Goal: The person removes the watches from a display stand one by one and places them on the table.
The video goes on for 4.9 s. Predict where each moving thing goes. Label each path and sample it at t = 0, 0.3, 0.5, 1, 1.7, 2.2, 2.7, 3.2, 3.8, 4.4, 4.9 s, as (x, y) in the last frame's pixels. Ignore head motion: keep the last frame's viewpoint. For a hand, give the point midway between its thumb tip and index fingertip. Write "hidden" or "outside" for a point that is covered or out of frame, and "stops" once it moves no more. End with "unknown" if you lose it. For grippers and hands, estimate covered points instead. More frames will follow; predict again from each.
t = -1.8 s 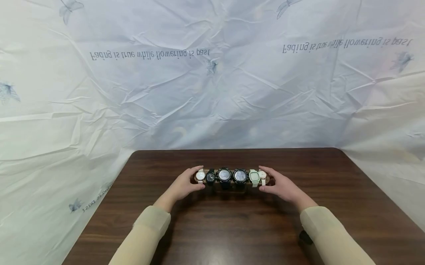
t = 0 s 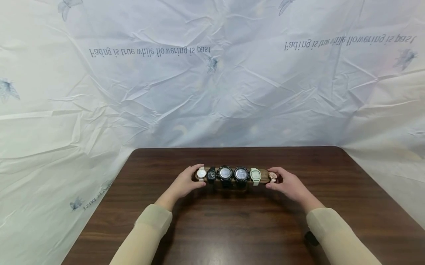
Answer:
small round watch with cream strap: (273, 177) (272, 178) (273, 178) (276, 184) (273, 196) (274, 201) (272, 205) (272, 206) (270, 210) stops
right hand: (270, 179) (270, 180) (271, 180) (275, 186) (272, 197) (275, 202) (278, 205) (278, 208) (278, 213) (278, 212) (278, 208)

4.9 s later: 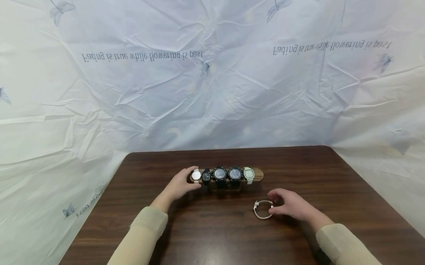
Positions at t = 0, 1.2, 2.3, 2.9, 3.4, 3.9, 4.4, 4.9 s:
right hand: (271, 205) (264, 178) (252, 178) (248, 177) (248, 177) (249, 177) (252, 177) (255, 178)

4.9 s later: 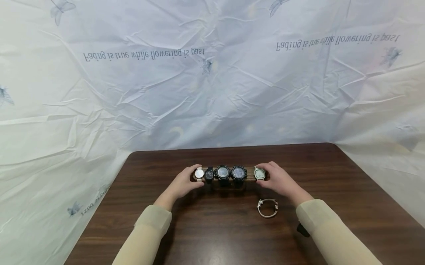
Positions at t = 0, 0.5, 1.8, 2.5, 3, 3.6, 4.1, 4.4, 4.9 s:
pale green digital watch: (260, 174) (263, 174) (269, 176) (268, 183) (257, 187) (249, 192) (243, 197) (242, 198) (243, 200)
right hand: (259, 176) (263, 176) (268, 179) (266, 187) (256, 190) (248, 195) (242, 198) stops

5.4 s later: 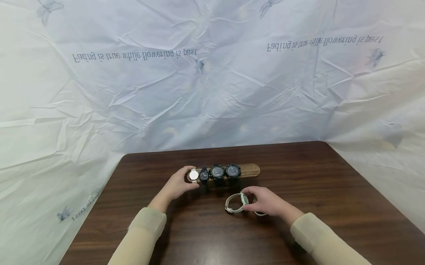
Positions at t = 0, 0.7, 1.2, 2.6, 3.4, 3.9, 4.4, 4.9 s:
right hand: (243, 203) (244, 207) (244, 210) (244, 203) (246, 185) (246, 178) (240, 175) (237, 174)

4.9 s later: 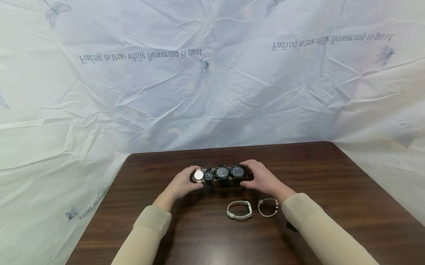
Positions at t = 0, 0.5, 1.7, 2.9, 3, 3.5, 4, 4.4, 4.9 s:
large round black sports watch: (237, 172) (238, 173) (251, 172) (263, 172) (263, 172) (262, 173) (264, 174) (269, 177) (271, 182)
right hand: (242, 175) (239, 174) (253, 173) (264, 174) (264, 173) (263, 174) (265, 176) (270, 178) (272, 183)

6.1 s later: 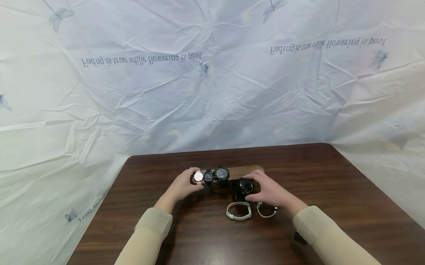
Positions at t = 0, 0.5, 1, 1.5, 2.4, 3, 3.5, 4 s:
large round black sports watch: (244, 188) (234, 194) (223, 200) (217, 205) (217, 209) (215, 210) stops
right hand: (246, 189) (235, 195) (224, 200) (218, 205) (222, 211) (221, 210) (220, 212) (220, 208)

